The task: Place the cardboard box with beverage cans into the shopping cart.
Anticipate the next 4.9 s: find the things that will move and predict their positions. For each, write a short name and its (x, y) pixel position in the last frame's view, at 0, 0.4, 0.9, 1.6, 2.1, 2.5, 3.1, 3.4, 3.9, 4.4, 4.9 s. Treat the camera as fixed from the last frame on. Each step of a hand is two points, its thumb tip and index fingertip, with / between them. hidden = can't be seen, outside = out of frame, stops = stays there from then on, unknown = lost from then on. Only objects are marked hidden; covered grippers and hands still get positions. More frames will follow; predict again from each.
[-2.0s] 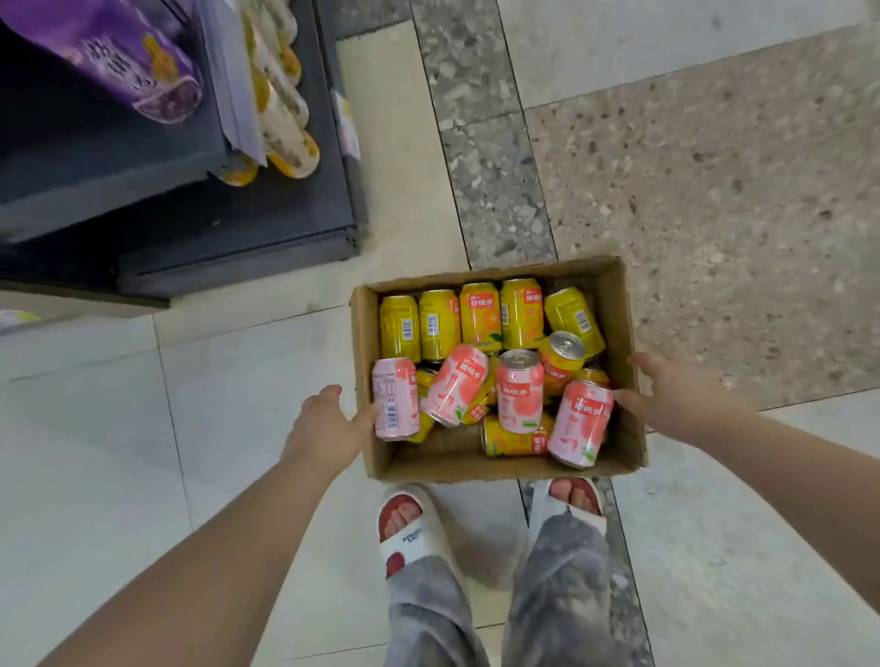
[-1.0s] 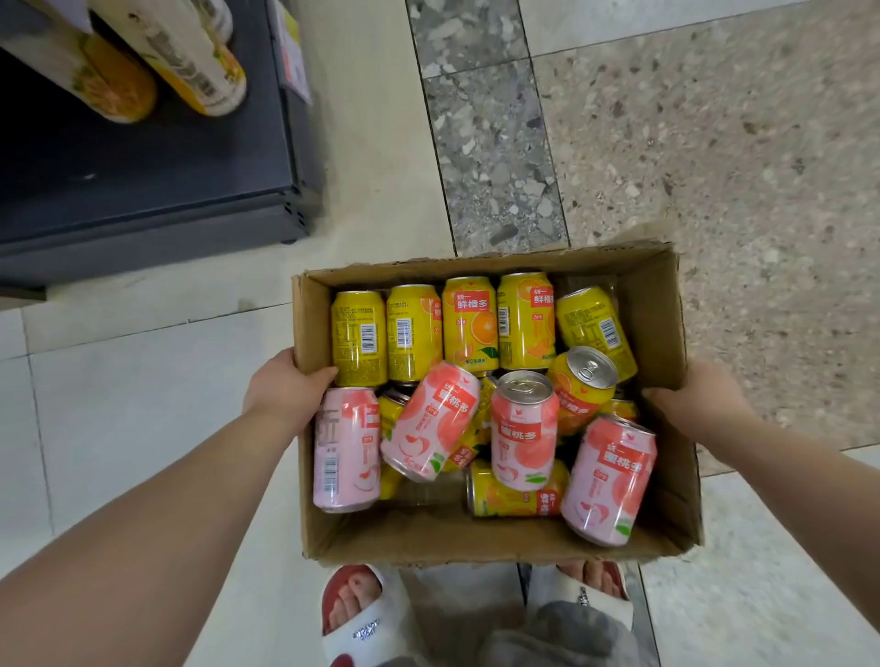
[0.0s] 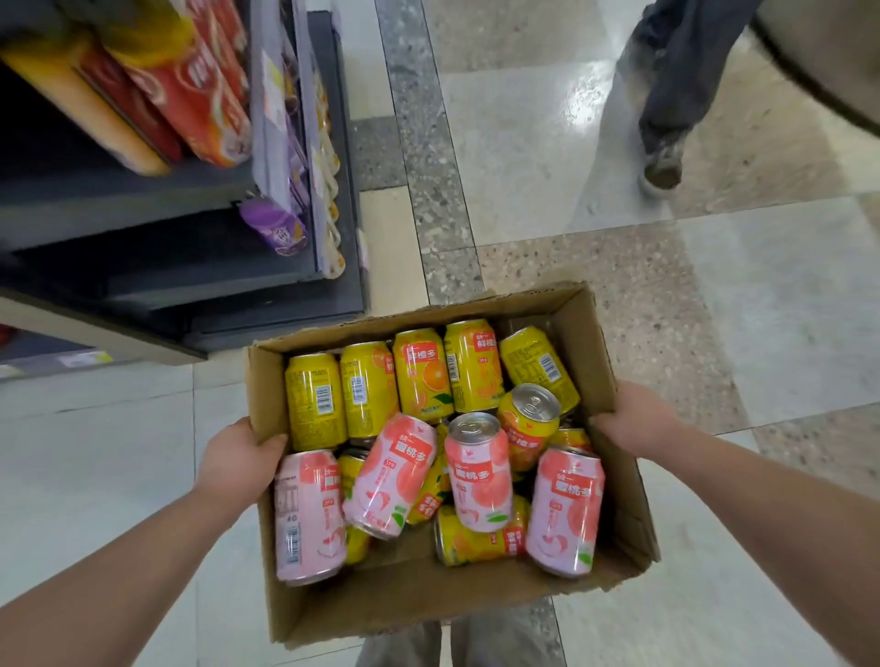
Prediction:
cardboard box: (447, 465) (396, 653) hidden hidden hidden hidden hidden hidden hidden outside outside
left hand: (279, 432)/(274, 437) outside unknown
right hand: (594, 415)/(591, 403) (708, 497)/(694, 480) unknown

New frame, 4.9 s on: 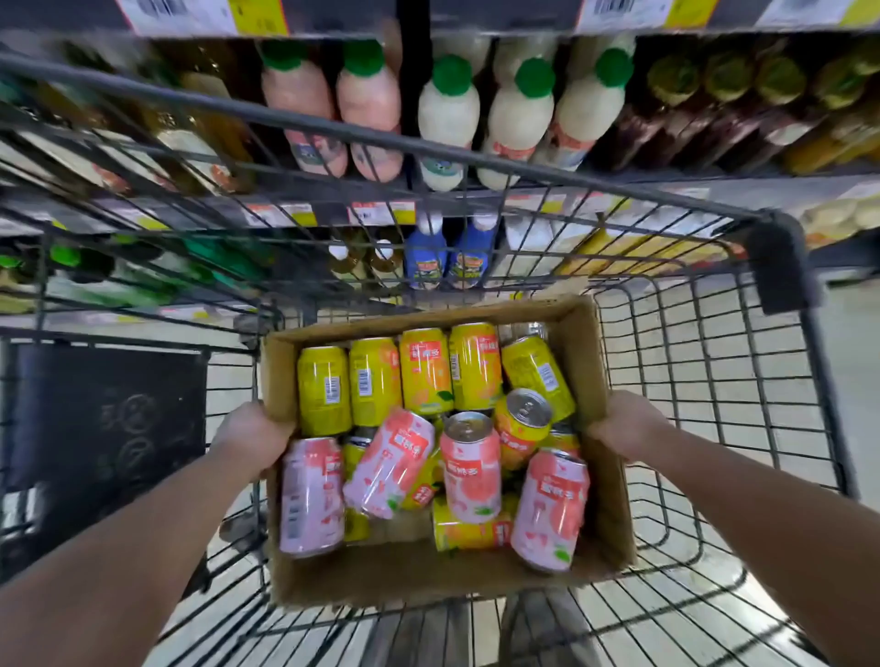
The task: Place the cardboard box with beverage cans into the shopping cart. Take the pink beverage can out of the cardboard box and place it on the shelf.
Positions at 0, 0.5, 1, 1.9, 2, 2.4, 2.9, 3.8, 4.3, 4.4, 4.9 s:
pink beverage can: (390, 463) (390, 463) (398, 447) (361, 565) outside hidden hidden hidden hidden hidden hidden
pink beverage can: (470, 466) (470, 466) (466, 453) (516, 537) (572, 653) hidden hidden hidden hidden hidden hidden
left hand: (290, 421)/(283, 433) (320, 418)/(284, 382) (428, 471)/(374, 423) (420, 579)/(363, 552) outside unknown
right hand: (592, 426)/(592, 433) (582, 414)/(601, 382) (427, 485)/(494, 437) (490, 558)/(519, 530) outside unknown

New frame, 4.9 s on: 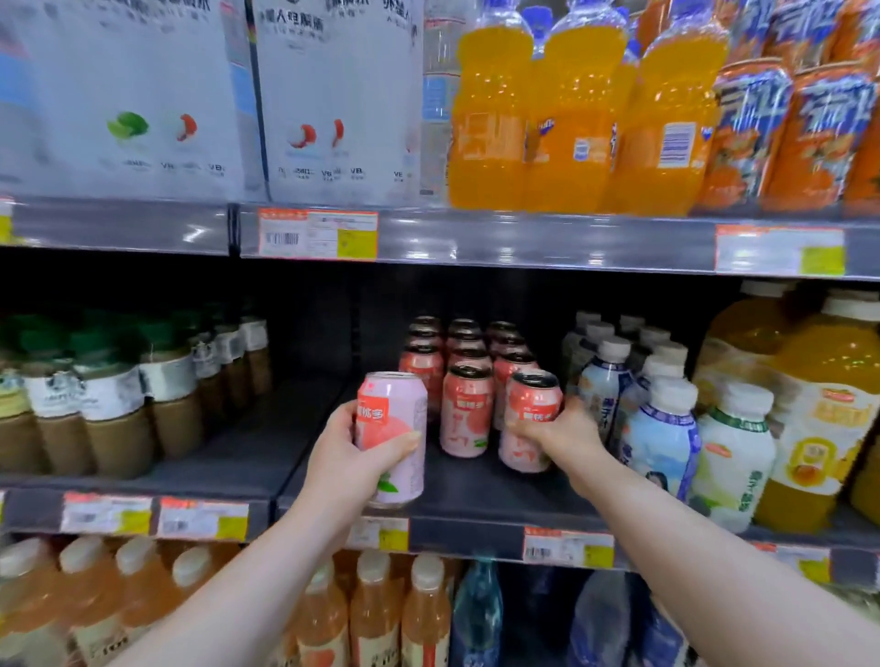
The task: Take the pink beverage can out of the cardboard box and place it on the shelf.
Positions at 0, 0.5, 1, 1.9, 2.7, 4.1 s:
pink beverage can: (390, 437) (394, 429) (391, 428) (414, 409) (409, 405) hidden
left hand: (415, 435)/(384, 404) (415, 428)/(389, 397) (413, 426)/(385, 395) (442, 425)/(398, 368) (478, 457)/(474, 425) unknown
right hand: (503, 425)/(534, 402) (511, 448)/(539, 399) (507, 430)/(540, 391) (519, 457)/(560, 412) (522, 472)/(543, 427) unknown

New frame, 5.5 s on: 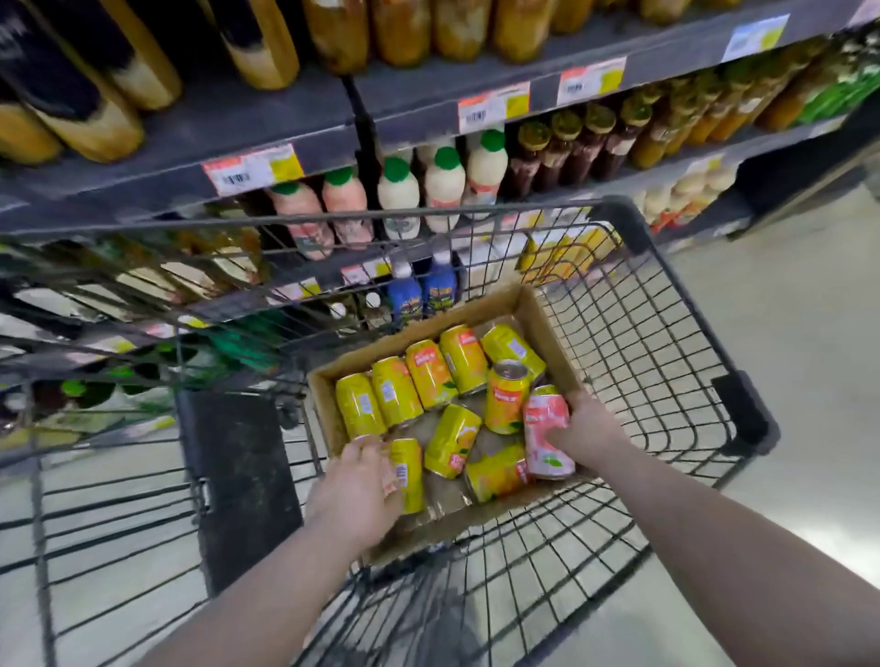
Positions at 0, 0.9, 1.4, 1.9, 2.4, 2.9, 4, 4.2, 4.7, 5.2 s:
pink beverage can: hidden (379, 466) (392, 465) (306, 418) hidden hidden hidden hidden hidden hidden
pink beverage can: (547, 435) (510, 421) (488, 427) (445, 381) outside hidden hidden hidden hidden hidden
left hand: (404, 481)/(382, 434) (414, 461)/(346, 443) (413, 465)/(371, 440) (334, 415)/(257, 379) unknown
right hand: (546, 431)/(562, 411) (493, 431)/(509, 413) (468, 432)/(488, 408) (414, 392)/(440, 353) unknown

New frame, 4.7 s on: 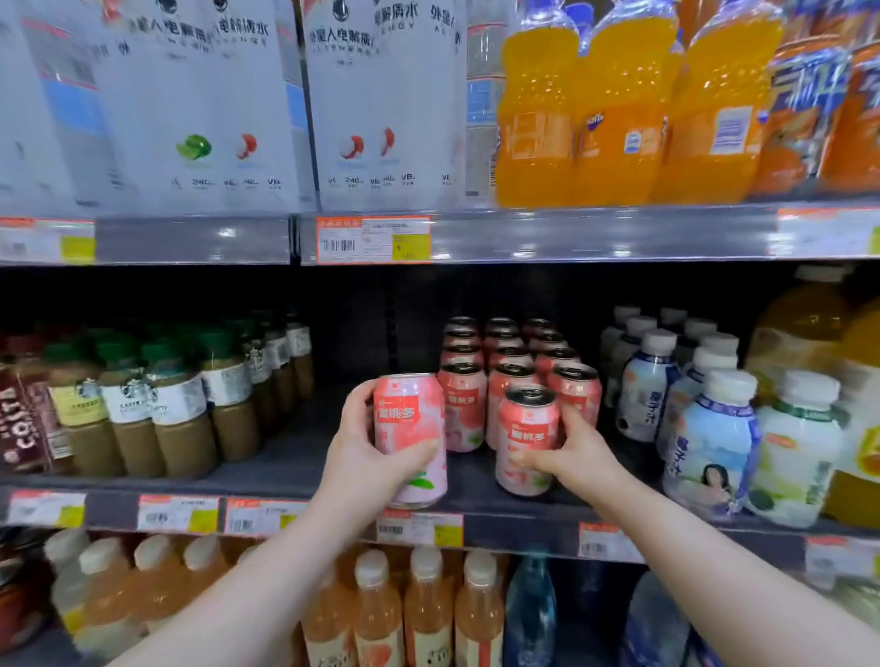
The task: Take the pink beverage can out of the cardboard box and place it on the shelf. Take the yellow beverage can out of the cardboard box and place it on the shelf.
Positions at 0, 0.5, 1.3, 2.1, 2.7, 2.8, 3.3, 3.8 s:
pink beverage can: (410, 439) (450, 429) (463, 430) (455, 425) stops
left hand: (433, 449)/(394, 385) (473, 452)/(437, 390) (487, 465)/(448, 399) (645, 566)/(629, 505) unknown
right hand: (510, 457)/(531, 404) (516, 456)/(535, 401) (513, 452)/(534, 405) (741, 599)/(773, 522) unknown

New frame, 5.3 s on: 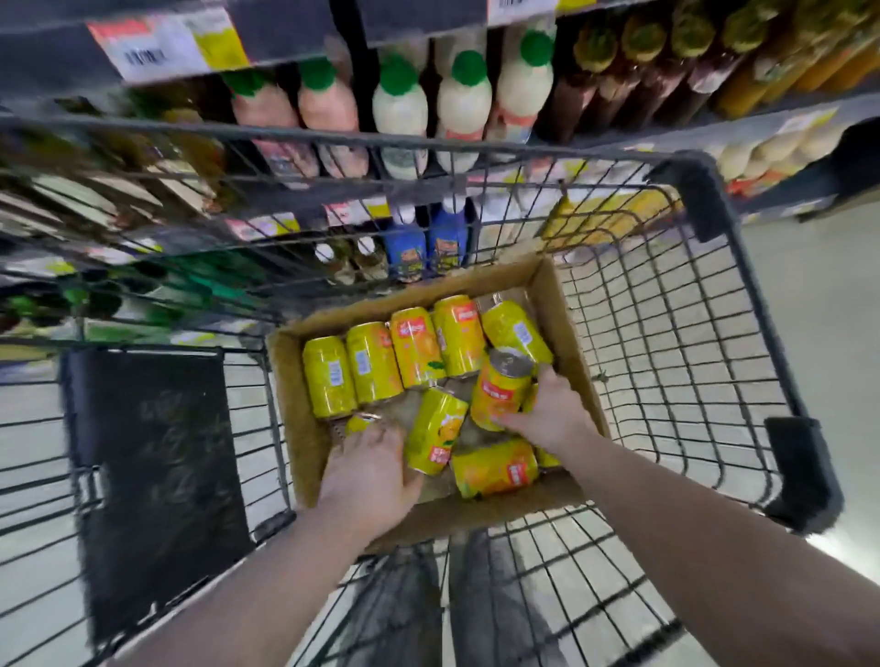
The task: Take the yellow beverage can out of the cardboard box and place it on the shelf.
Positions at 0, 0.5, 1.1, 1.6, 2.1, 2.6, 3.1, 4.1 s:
yellow beverage can: (500, 389) (500, 391) (501, 386) (404, 398) hidden hidden hidden hidden
yellow beverage can: (436, 430) (442, 416) (409, 439) (176, 539) hidden hidden hidden hidden
left hand: (423, 468)/(398, 426) (458, 435)/(417, 403) (435, 432)/(405, 429) (240, 472)/(169, 483) unknown
right hand: (487, 416)/(536, 371) (480, 403)/(513, 365) (479, 396)/(505, 357) (344, 413)/(383, 298) unknown

